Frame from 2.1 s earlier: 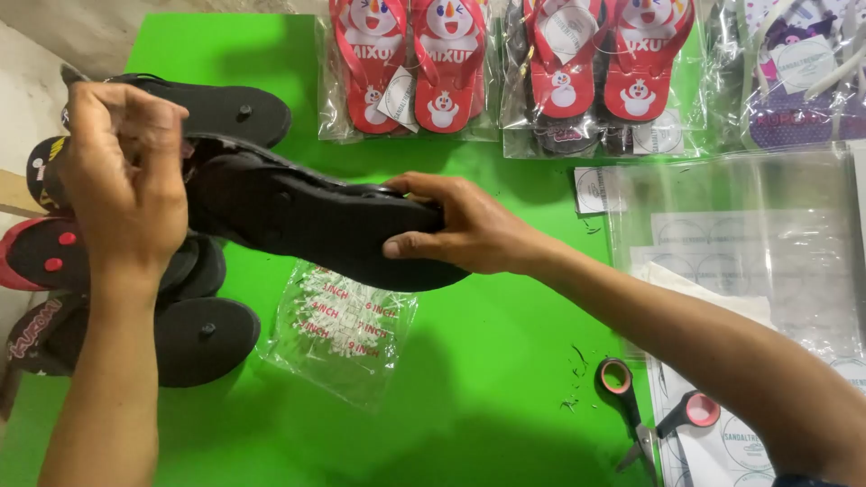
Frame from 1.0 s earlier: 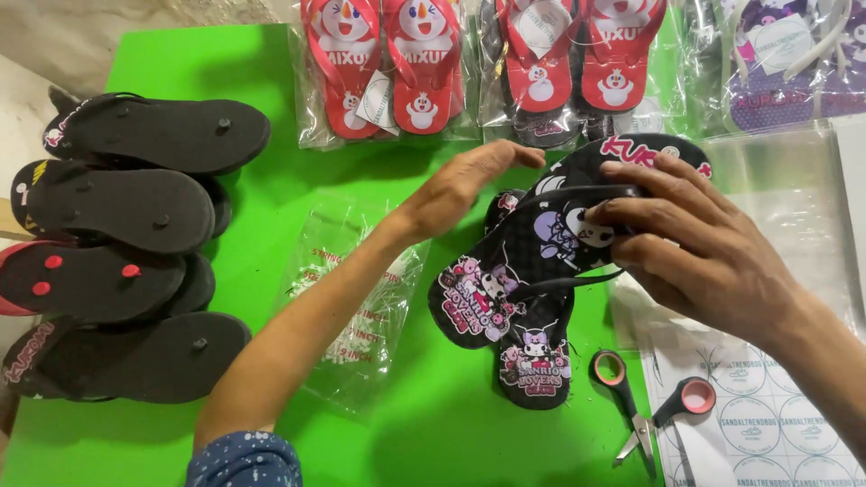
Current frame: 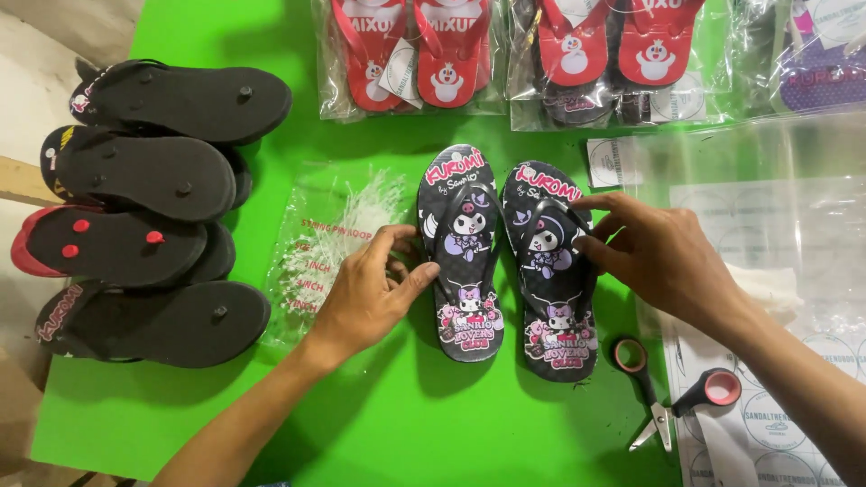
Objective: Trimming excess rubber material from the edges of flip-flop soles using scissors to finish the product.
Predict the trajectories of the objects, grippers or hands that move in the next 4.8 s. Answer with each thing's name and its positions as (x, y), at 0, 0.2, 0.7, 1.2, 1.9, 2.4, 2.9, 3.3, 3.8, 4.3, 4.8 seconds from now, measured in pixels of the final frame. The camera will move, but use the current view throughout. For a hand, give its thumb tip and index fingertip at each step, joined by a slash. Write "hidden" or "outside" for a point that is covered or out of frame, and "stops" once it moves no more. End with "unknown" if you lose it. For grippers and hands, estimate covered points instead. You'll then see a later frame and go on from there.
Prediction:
black Kuromi flip-flop (left foot): (461, 252) (457, 249) (457, 249) (457, 249) (467, 253) (438, 242) (420, 231) (421, 231) (451, 218) (457, 214) (442, 224)
scissors with black and red handles: (663, 402) (663, 402) (663, 402) (663, 402) (663, 402) (666, 404) (667, 403) (665, 400) (657, 382) (593, 346) (559, 287)
clear bag of white loop pins: (336, 250) (336, 250) (298, 229) (297, 210) stops
left hand: (437, 269)/(419, 236) (413, 268)/(399, 235) (393, 270)/(355, 207) (425, 264)/(419, 219) (522, 237)/(455, 149) (465, 218)/(428, 153) (433, 222)/(395, 169) (424, 342)/(390, 219) (441, 336)/(421, 249) (429, 311)/(446, 258) (399, 279)/(397, 253)
right hand: (586, 248)/(573, 209) (583, 236)/(582, 202) (614, 273)/(611, 243) (695, 418)/(647, 369) (676, 418)/(617, 363) (716, 407)/(643, 363) (735, 410)/(654, 363) (730, 413)/(658, 367) (686, 394)/(662, 356) (619, 366)/(600, 331) (575, 312)/(578, 270)

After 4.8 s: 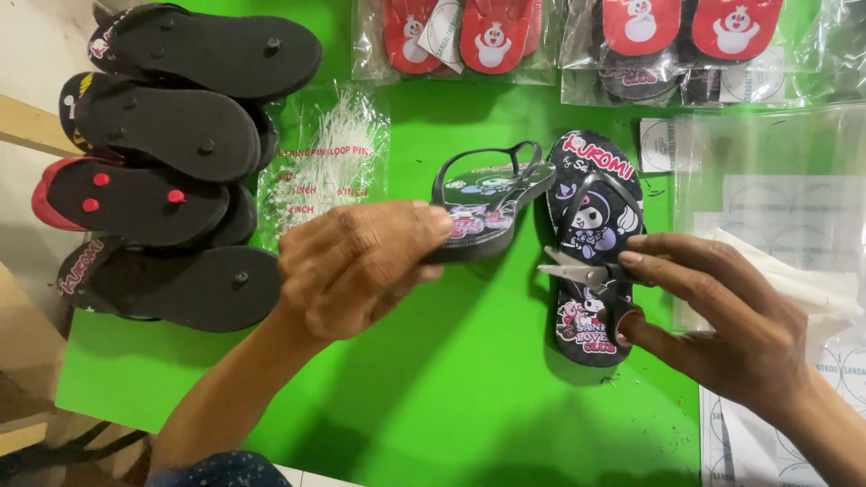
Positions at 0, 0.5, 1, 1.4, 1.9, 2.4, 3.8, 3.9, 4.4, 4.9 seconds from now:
black Kuromi flip-flop (left foot): (487, 206) (528, 126) (523, 102) (526, 130) (523, 168) (470, 188) (469, 211) (463, 206) (449, 196) (469, 206)
scissors with black and red handles: (605, 281) (654, 249) (653, 234) (590, 240) (580, 244) (591, 290) (594, 283) (594, 284) (604, 274) (593, 287)
left hand: (439, 263)/(441, 236) (537, 153)/(510, 104) (527, 161)/(500, 122) (513, 176)/(506, 172) (516, 209)/(501, 172) (501, 233)/(469, 164) (494, 217)/(442, 147) (488, 209)/(431, 140) (455, 181)/(409, 137) (448, 200)/(470, 151)
right hand: (617, 308)/(627, 264) (648, 287)/(674, 221) (647, 280)/(675, 217) (603, 282)/(606, 231) (591, 279)/(589, 233) (607, 324)/(609, 276) (607, 321)/(610, 276) (607, 320)/(609, 277) (617, 314)/(624, 268) (609, 313)/(608, 277)

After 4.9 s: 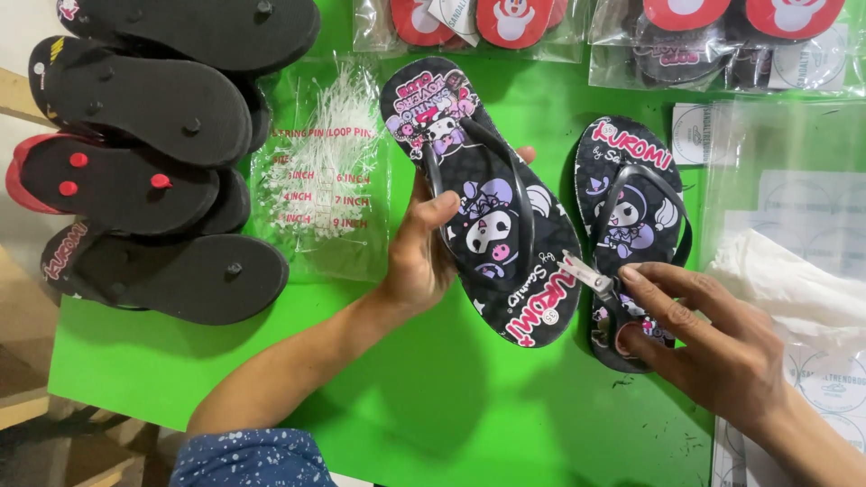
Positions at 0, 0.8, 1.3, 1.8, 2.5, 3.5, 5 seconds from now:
black Kuromi flip-flop (left foot): (480, 203) (458, 190) (463, 183) (464, 185) (465, 185) (472, 188) (481, 198)
scissors with black and red handles: (610, 292) (595, 322) (603, 314) stops
left hand: (458, 198)/(484, 141) (471, 208)/(462, 136) (509, 266)/(473, 144) (515, 269)/(476, 157) (519, 266)/(480, 169) (527, 274)/(489, 181) (534, 285)/(492, 175)
right hand: (625, 319)/(628, 283) (599, 351)/(614, 307) (612, 348)/(623, 309) stops

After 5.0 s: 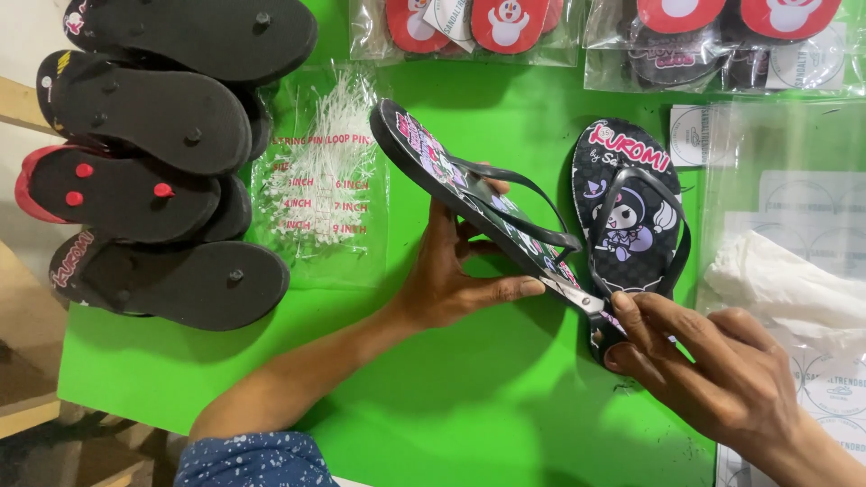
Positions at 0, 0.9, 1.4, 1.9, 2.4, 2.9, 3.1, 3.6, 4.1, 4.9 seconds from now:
black Kuromi flip-flop (left foot): (476, 202) (481, 202) (486, 203) (490, 206) (493, 213) (496, 214) (496, 215) (498, 216) (503, 218) (511, 225)
left hand: (530, 288)/(487, 178) (528, 282)/(487, 177) (531, 284)/(494, 186) (531, 283)/(496, 186) (535, 290)/(503, 194) (536, 288)/(506, 195) (537, 288)/(502, 185) (535, 289)/(508, 198) (537, 292)/(497, 178) (543, 297)/(506, 185)

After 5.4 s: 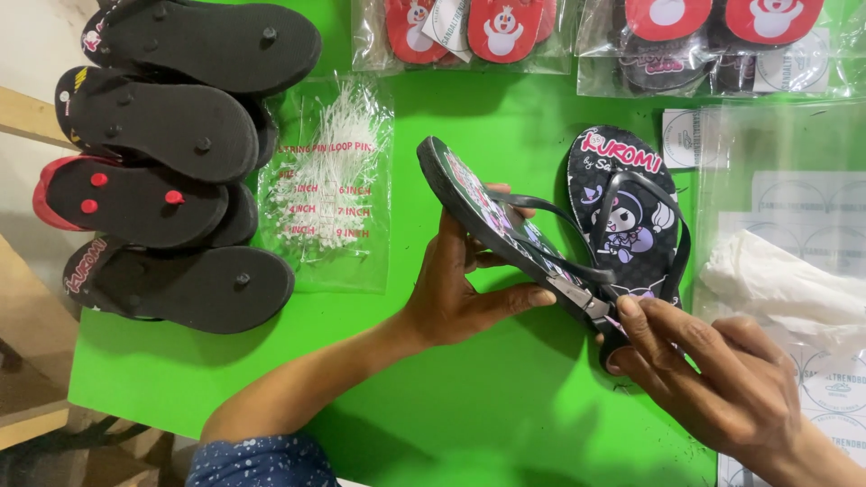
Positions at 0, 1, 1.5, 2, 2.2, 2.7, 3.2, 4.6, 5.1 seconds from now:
left hand: (542, 299)/(503, 194) (541, 299)/(505, 194) (543, 300)/(511, 195) (544, 303)/(514, 196) (543, 303)/(515, 197) (544, 301)/(514, 198) (547, 302)/(519, 202) (550, 306)/(538, 226) (554, 306)/(533, 216)

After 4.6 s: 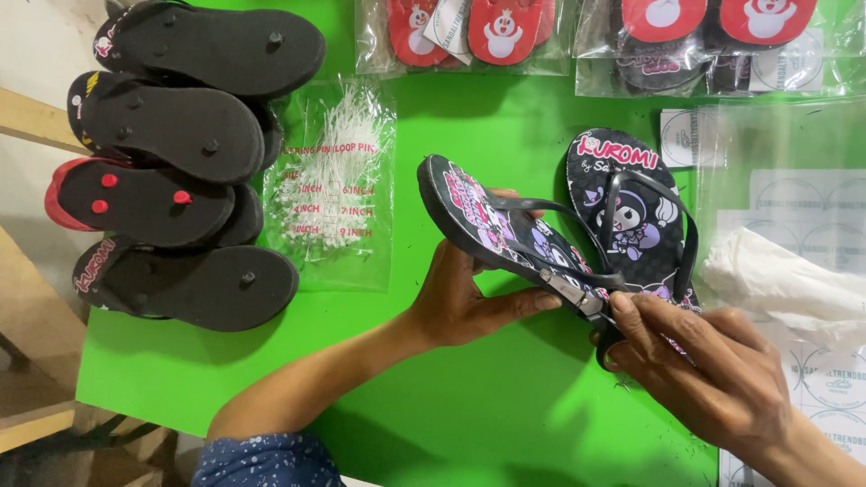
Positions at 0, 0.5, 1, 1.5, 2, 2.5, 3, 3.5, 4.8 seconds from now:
left hand: (549, 302)/(537, 224) (553, 302)/(532, 214) (553, 305)/(543, 231) (546, 293)/(534, 229) (546, 288)/(538, 244) (547, 291)/(536, 226) (544, 290)/(541, 245) (543, 293)/(535, 230) (552, 295)/(545, 238)

